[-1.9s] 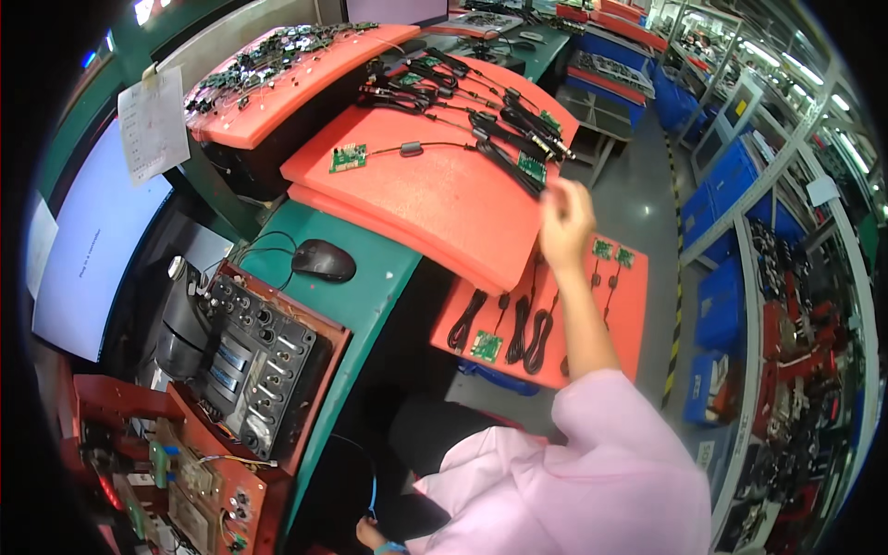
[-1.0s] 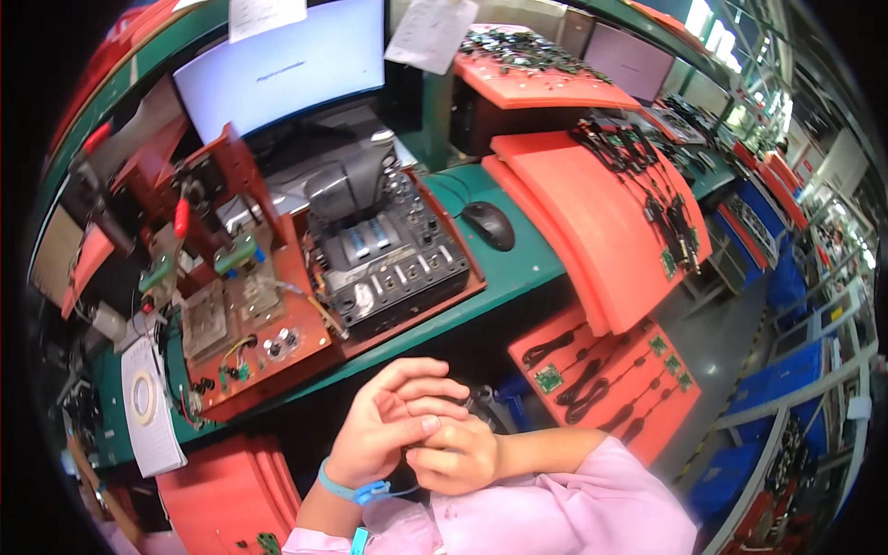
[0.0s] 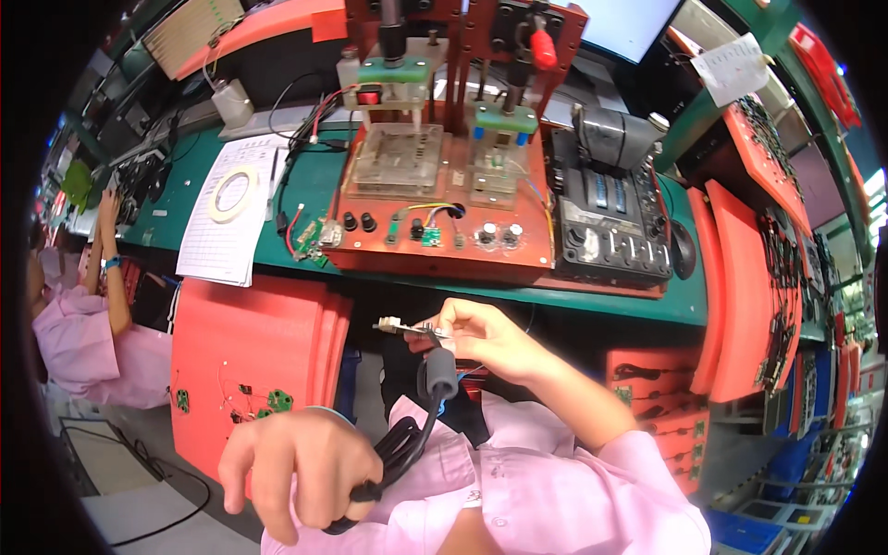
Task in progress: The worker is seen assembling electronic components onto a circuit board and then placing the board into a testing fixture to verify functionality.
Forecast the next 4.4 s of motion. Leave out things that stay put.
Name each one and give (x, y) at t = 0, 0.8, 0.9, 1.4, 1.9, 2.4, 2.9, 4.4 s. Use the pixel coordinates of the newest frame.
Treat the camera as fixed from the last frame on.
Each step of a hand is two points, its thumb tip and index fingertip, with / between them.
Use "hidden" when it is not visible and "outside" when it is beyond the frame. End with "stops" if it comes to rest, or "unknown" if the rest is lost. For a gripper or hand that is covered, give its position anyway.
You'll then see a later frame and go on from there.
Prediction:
green circuit board with bundled black cable: (438, 375) (369, 222) (370, 226) (377, 229) (375, 233) (390, 236) (400, 241) (375, 239)
left hand: (256, 508)/(286, 533) (282, 385)/(314, 370) (286, 385)/(317, 369) (290, 362)/(316, 350) (294, 366)/(320, 340) (369, 390)/(390, 330) (340, 398)/(333, 370) (331, 281)/(321, 270)
right hand: (441, 353)/(447, 336) (419, 170)/(408, 136) (420, 169)/(408, 135) (427, 169)/(415, 137) (415, 181)/(410, 144) outside outside (386, 292)/(381, 285)

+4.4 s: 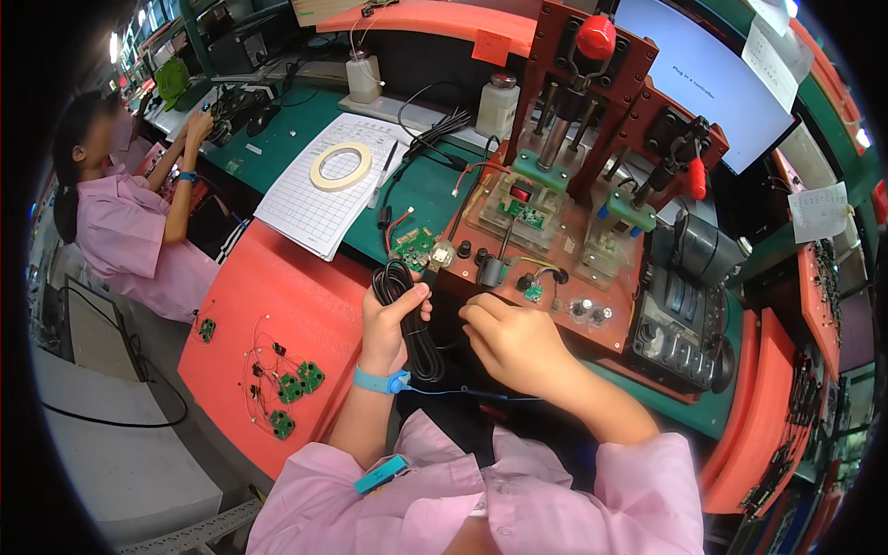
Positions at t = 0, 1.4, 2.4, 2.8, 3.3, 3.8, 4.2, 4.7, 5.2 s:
green circuit board with bundled black cable: (488, 273) (424, 311) (496, 271) stops
left hand: (423, 291)/(415, 276) (448, 249)/(453, 239) (446, 247)/(449, 233) (444, 248)/(448, 232) (444, 251)/(448, 243) (445, 252)/(449, 238) (446, 268)/(454, 245) (479, 312)/(485, 253) (462, 312)/(477, 253)
right hand: (475, 322)/(474, 315) (473, 248)/(484, 235) (464, 256)/(471, 234) (463, 253)/(473, 232) (469, 257)/(476, 244) (467, 250)/(474, 237) (466, 262)/(475, 248) (527, 283)/(521, 259) (514, 303)/(505, 288)

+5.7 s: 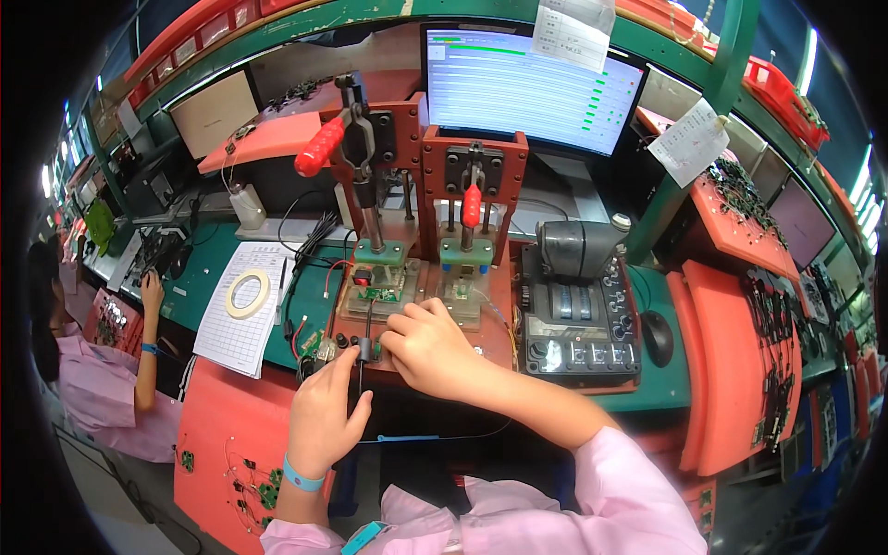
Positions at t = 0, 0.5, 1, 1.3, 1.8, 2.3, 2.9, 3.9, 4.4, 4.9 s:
right hand: (399, 349)/(396, 344) (391, 355)/(391, 348) (392, 358)/(388, 347) (402, 373)/(388, 351) (428, 383)/(416, 360) (436, 380)/(424, 360) (426, 385)/(411, 365) (446, 375)/(449, 367) (450, 375)/(456, 370) (469, 364)/(463, 354)

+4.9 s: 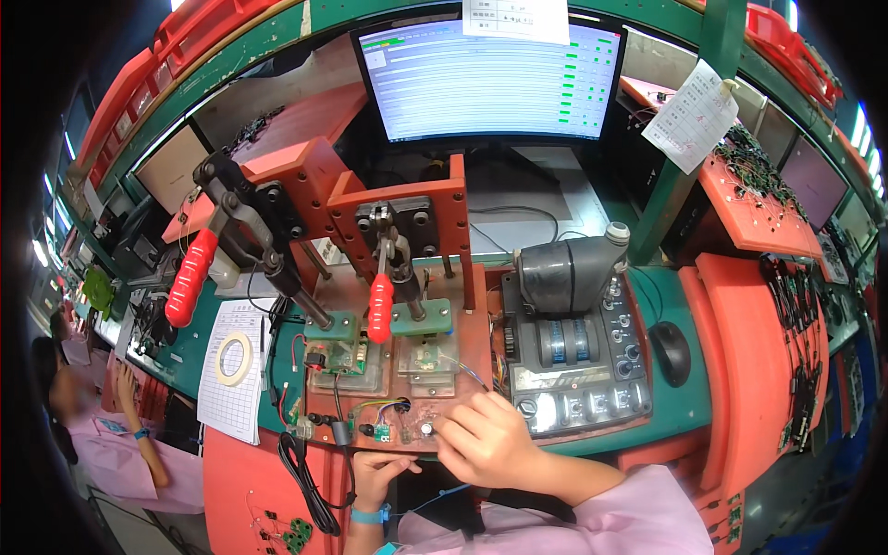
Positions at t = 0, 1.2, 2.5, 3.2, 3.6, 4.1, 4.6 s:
right hand: (447, 431)/(438, 424) (456, 435)/(442, 425) (524, 394)/(527, 390) (558, 392)/(554, 389) (583, 396)/(586, 392) (606, 390)/(611, 386) (632, 389)/(632, 382)

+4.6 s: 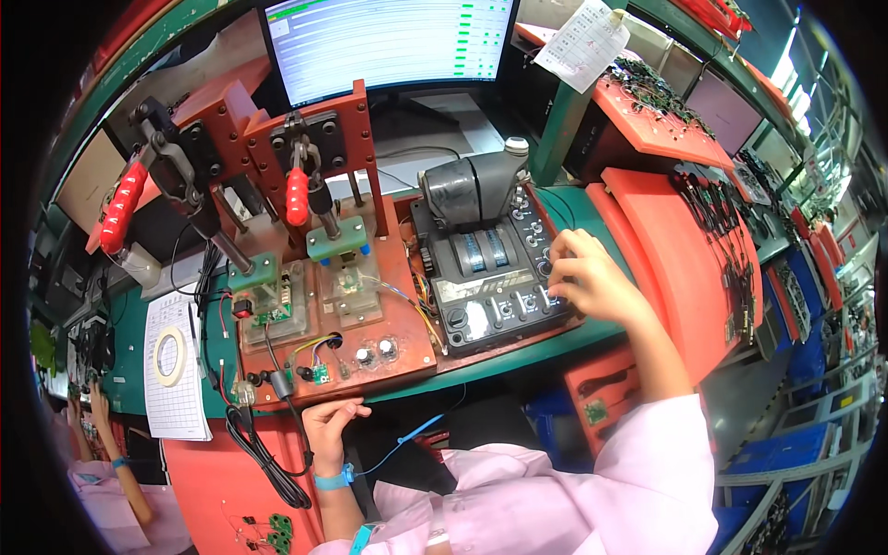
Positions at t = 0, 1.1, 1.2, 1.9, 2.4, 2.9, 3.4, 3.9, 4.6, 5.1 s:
right hand: (559, 292)/(557, 284) (554, 261)/(549, 253) (557, 256)/(552, 249) (559, 254)/(556, 249) (539, 237)/(537, 232) (528, 220)/(529, 216) (525, 203)/(524, 199) (515, 155)/(521, 143) (440, 249)/(458, 207) (434, 213)/(447, 158)

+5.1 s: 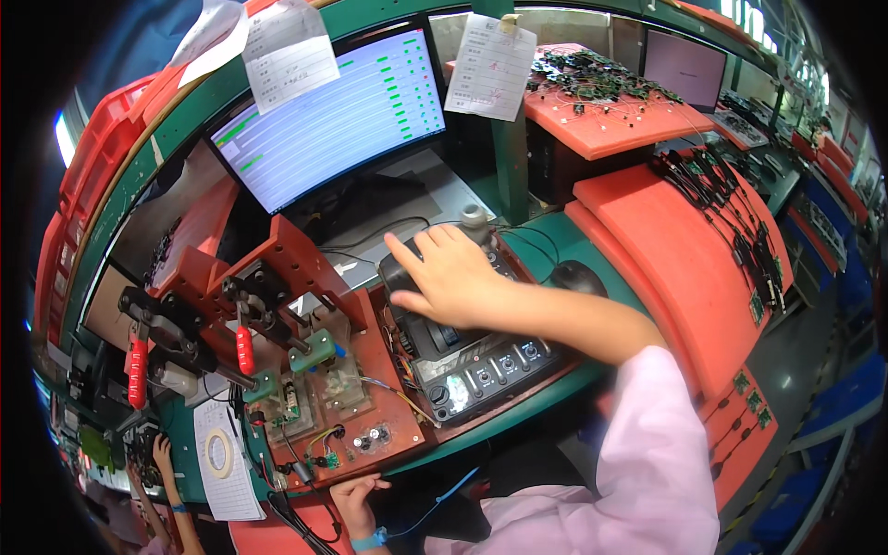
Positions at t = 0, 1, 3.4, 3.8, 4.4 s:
right hand: (400, 297)/(398, 241) (366, 265)/(405, 260) (362, 271)/(385, 262) (366, 271)/(388, 265) (573, 285)/(568, 258)

